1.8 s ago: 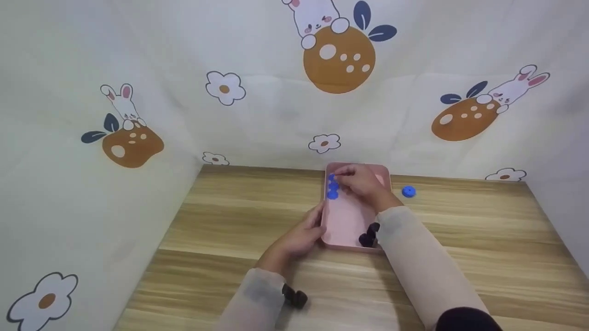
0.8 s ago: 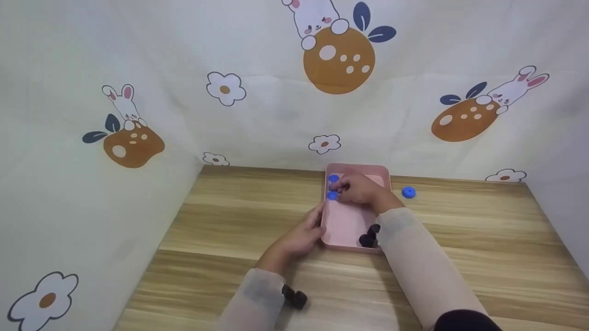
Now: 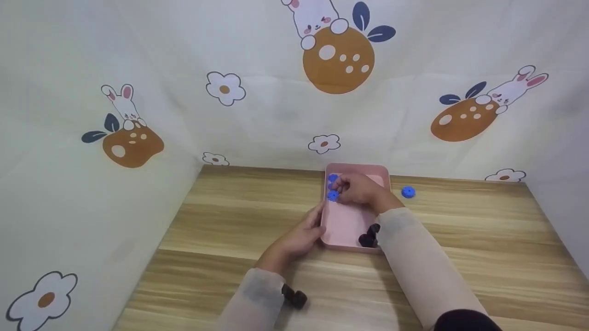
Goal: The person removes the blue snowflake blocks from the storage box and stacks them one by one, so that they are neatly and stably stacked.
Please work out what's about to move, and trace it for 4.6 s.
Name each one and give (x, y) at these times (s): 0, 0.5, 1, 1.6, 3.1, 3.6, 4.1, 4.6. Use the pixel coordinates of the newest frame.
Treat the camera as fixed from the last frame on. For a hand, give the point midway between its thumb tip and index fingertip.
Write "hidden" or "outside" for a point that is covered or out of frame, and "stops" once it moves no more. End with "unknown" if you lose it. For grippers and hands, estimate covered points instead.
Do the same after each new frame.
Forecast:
blue snowflake block: (332, 195) (335, 193) (335, 184) (339, 172) (413, 186) (410, 189) stops
right hand: (331, 198) (333, 189) (333, 180) (340, 170) (413, 186) stops

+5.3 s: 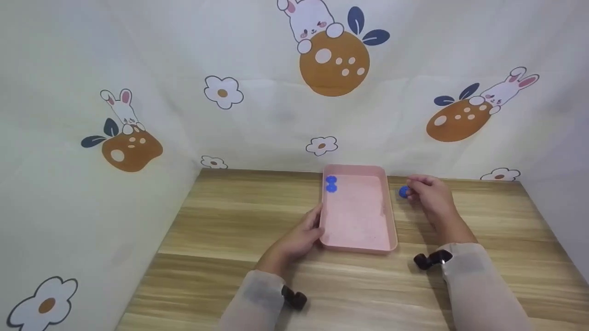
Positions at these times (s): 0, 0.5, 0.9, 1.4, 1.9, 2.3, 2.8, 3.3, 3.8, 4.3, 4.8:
right hand: (403, 182) (383, 180) (364, 175) (344, 168) (334, 173) (331, 182) (330, 187) (329, 190) (329, 191) (330, 186) (331, 181)

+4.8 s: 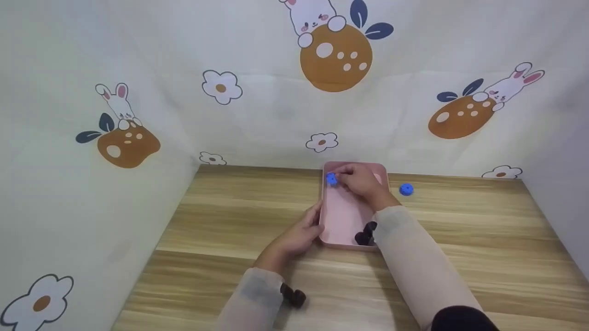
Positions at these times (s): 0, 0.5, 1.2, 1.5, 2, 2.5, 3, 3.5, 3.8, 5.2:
blue snowflake block: (332, 180) (346, 155) (400, 167) (411, 173) (409, 182) (408, 186) stops
right hand: (331, 178) (347, 155) (401, 167) (412, 173) (411, 183) (409, 185) (409, 186) (409, 186) (411, 183) (342, 160)

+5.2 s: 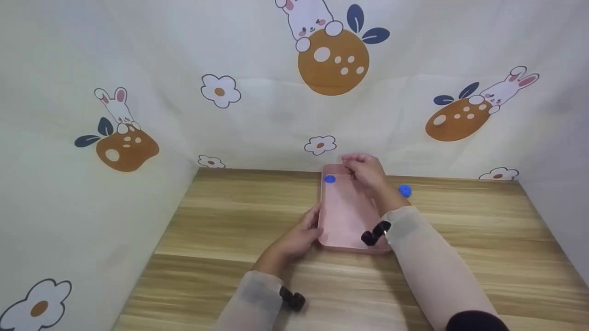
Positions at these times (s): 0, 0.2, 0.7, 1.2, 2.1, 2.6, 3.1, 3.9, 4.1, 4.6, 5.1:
blue snowflake block: (329, 179) (329, 179) (329, 179) (329, 179) (330, 181) (331, 180) (330, 173) (350, 158) (367, 162) (406, 176) (410, 184)
right hand: (340, 163) (337, 162) (331, 174) (327, 179) (326, 182) (326, 180) (330, 173) (352, 157) (368, 162) (407, 175) (410, 185)

